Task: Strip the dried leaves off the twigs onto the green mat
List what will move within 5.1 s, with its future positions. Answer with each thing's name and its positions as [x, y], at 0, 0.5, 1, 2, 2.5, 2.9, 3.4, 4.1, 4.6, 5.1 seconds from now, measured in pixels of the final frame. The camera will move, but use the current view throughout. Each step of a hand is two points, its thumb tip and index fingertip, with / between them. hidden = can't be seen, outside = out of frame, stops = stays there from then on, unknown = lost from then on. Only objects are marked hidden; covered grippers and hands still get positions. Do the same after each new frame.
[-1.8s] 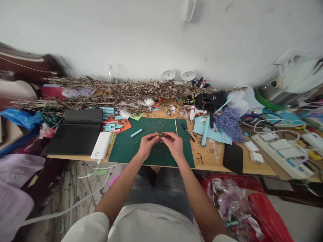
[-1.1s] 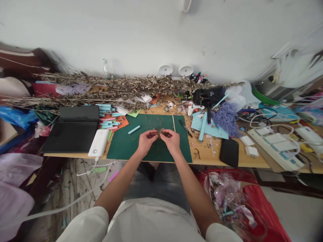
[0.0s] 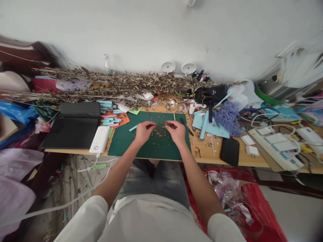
bunch of dried leaves: [160, 131] [161, 131] [161, 131] [163, 130] [161, 130] [161, 130] [160, 131] [160, 133] [161, 123] [156, 126]
thin wooden stick: [175, 118] [175, 120] [174, 126] [173, 126] [163, 117] [168, 125] [167, 125] [169, 118] stops
left hand: [155, 126]/[157, 126] [155, 143]/[156, 129] [156, 148]/[159, 128] [159, 132]/[161, 132] [149, 123]/[150, 119] [153, 125]/[156, 124] [155, 135]/[158, 126] [145, 125]/[147, 120] [149, 122]/[156, 123] [157, 120]/[159, 122]
right hand: [166, 126]/[166, 122] [174, 126]/[170, 125] [179, 130]/[173, 128] [178, 136]/[178, 138] [174, 121]/[173, 122] [180, 132]/[180, 133] [167, 137]/[168, 140] [155, 137]/[156, 125] [160, 119]/[159, 121] [152, 126]/[154, 123]

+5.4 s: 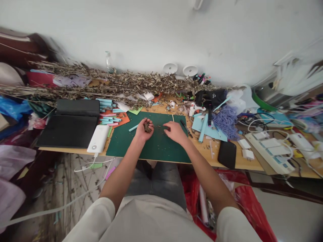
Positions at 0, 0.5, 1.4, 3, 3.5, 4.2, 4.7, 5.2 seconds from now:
left hand: [148, 119]/[148, 121] [146, 121]/[149, 117] [152, 117]/[161, 111] [148, 116]/[158, 109] [154, 115]/[158, 109] [153, 114]/[158, 107] [148, 111]/[158, 105] [149, 112]/[160, 107]
right hand: [166, 128]/[163, 126] [159, 124]/[157, 126] [150, 116]/[152, 104] [155, 118]/[157, 109] [157, 117]/[162, 107] [158, 114]/[162, 104] [151, 112]/[157, 101] [158, 114]/[163, 104]

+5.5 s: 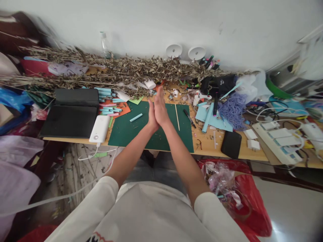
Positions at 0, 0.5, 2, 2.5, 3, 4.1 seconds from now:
right hand: [156, 102]/[161, 89] [167, 99]/[168, 92] [162, 101]/[165, 87] [171, 97]/[176, 85] [176, 100]/[180, 89] [164, 118]/[162, 117]

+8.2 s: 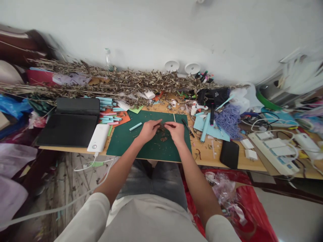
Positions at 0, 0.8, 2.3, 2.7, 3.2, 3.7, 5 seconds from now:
left hand: [159, 126]/[162, 121] [161, 126]/[159, 125] [157, 129]/[161, 128] [157, 129]/[160, 127] [165, 133]/[165, 129] [161, 130]/[159, 128] [156, 131]/[159, 130]
right hand: [165, 125]/[165, 123] [165, 126]/[164, 124] [165, 130]/[164, 131] [164, 138]/[163, 135] [167, 131]/[164, 131] [166, 130]/[166, 129] [166, 131]/[163, 131]

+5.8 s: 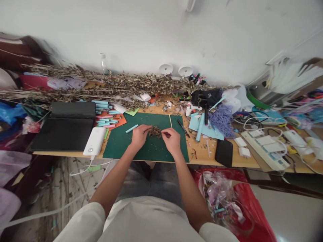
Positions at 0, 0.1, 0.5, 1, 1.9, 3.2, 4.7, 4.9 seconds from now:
left hand: [151, 129]/[153, 128] [151, 129]/[154, 127] [154, 134]/[158, 132] [154, 131]/[156, 131] [149, 132]/[151, 131] [148, 129]/[151, 124] [148, 130]/[152, 129] [149, 130]/[152, 129]
right hand: [163, 134]/[160, 133] [161, 132]/[160, 131] [158, 131]/[158, 130] [163, 130]/[162, 130] [164, 133]/[161, 131] [158, 137]/[157, 136] [165, 131]/[160, 130] [165, 130]/[162, 129]

